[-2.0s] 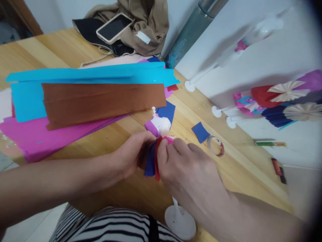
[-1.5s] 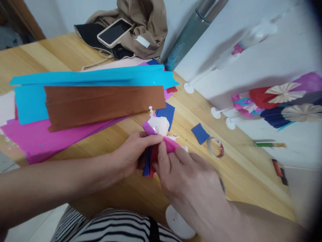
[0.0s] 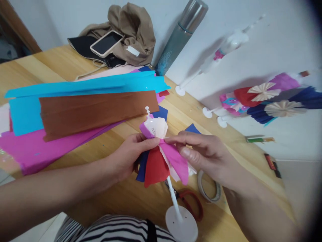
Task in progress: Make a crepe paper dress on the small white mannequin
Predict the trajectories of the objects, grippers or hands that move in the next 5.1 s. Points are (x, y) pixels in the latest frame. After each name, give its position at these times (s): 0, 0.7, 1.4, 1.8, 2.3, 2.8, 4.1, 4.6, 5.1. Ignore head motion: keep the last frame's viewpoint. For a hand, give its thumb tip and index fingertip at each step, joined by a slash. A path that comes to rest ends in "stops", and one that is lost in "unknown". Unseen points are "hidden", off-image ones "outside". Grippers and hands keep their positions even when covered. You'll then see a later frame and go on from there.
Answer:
left hand: (165, 138)/(164, 142) (171, 140)/(166, 143) (166, 138)/(162, 142) (165, 138)/(162, 138) (166, 138)/(163, 139) (170, 140)/(167, 141) (170, 153)/(166, 146) (168, 152)/(165, 147) (166, 155)/(163, 154)
right hand: (176, 149)/(165, 145) (177, 138)/(177, 147) (178, 134)/(182, 136) (181, 133)/(183, 137) (179, 141)/(178, 143) (173, 140)/(174, 144) (174, 133)/(178, 135) (173, 138)/(175, 141) (159, 147)/(161, 152)

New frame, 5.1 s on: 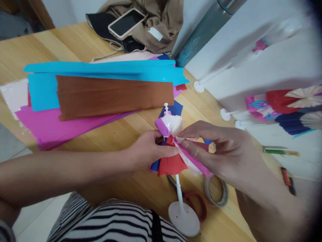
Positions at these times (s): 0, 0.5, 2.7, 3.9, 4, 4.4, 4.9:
small white mannequin with multicolored crepe paper dress: (173, 155) (172, 157) (279, 190) outside outside outside outside

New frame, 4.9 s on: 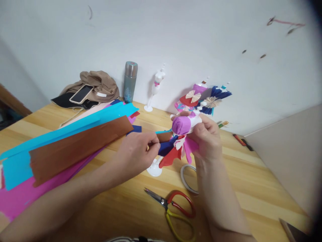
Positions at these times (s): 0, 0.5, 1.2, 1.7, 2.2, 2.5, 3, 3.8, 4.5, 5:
small white mannequin with multicolored crepe paper dress: (178, 143) (177, 143) (176, 144) (172, 146) (172, 145) (171, 144) (170, 149) (165, 146) (161, 135) (160, 135)
left hand: (155, 145)/(153, 153) (157, 147)/(156, 155) (156, 149)/(157, 152) (160, 144)/(156, 155) (162, 145)/(157, 152) (155, 136)/(155, 140) (163, 146)/(165, 145) (163, 144)/(167, 139) (158, 136)/(159, 132) (157, 135)/(159, 131)
right hand: (195, 124)/(185, 115) (196, 126)/(185, 116) (192, 128)/(183, 116) (187, 129)/(178, 118) (188, 127)/(178, 118) (186, 128)/(178, 120) (184, 131)/(173, 120) (174, 126)/(178, 112) (171, 137)/(170, 145) (169, 137)/(171, 147)

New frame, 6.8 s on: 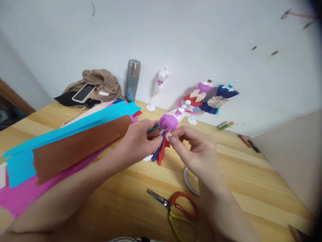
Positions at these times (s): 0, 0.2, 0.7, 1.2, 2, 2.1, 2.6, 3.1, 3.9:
small white mannequin with multicolored crepe paper dress: (166, 133) (167, 133) (168, 133) (168, 133) (168, 132) (168, 132) (169, 134) (172, 136) (171, 136)
left hand: (161, 136)/(162, 140) (160, 137)/(162, 138) (159, 137)/(155, 142) (158, 137)/(154, 142) (158, 137)/(157, 142) (159, 137)/(159, 141) (160, 135)/(160, 140) (161, 138)/(160, 145) (159, 132)/(164, 134)
right hand: (169, 136)/(170, 143) (169, 135)/(171, 143) (167, 135)/(165, 141) (167, 137)/(161, 137) (166, 142)/(153, 129) (166, 143)/(154, 127) (174, 130)/(176, 121) (164, 132)/(165, 125) (165, 132)/(166, 123)

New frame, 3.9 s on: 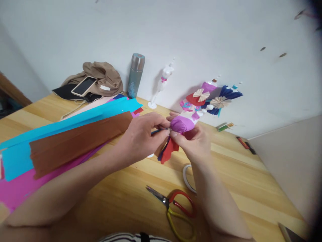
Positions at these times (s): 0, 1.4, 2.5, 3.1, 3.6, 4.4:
small white mannequin with multicolored crepe paper dress: (175, 134) (171, 136) (172, 162) (137, 182) (138, 181) (143, 160)
left hand: (164, 129)/(169, 132) (165, 129)/(171, 131) (169, 149)/(165, 142) (113, 142)/(114, 133) (117, 146)/(120, 143) (111, 141)/(114, 145)
right hand: (169, 130)/(170, 121) (166, 131)/(168, 127) (165, 137)/(170, 143) (122, 165)/(134, 165) (156, 179)/(162, 183) (147, 189)/(160, 193)

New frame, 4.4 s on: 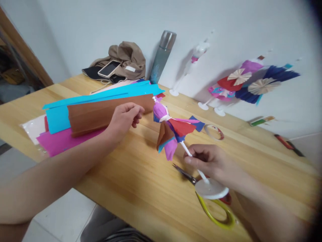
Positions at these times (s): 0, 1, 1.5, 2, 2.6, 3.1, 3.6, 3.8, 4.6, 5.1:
small white mannequin with multicolored crepe paper dress: (175, 132) (187, 128) (171, 140) (167, 145) stops
white tape roll: (227, 163) (227, 163) (227, 163) (227, 163) (227, 163) (227, 163) (230, 167) (238, 161) (191, 129) (187, 130)
left hand: (142, 108)/(145, 113) (150, 117)/(153, 125) (133, 103)/(142, 113) (144, 110)/(141, 121) (145, 100)/(148, 128) (147, 112)/(150, 125) (150, 116)/(151, 128) (151, 111)/(152, 127) (185, 131)/(178, 137) (172, 119)/(162, 127)
right hand: (180, 160)/(193, 168) (188, 152)/(192, 162) (189, 145)/(187, 149) (184, 148)/(183, 150) (230, 122)/(217, 124) (233, 141)/(222, 141) (241, 179)/(244, 186) (250, 171)/(250, 173) (183, 133)/(181, 131) (201, 108)/(181, 111)

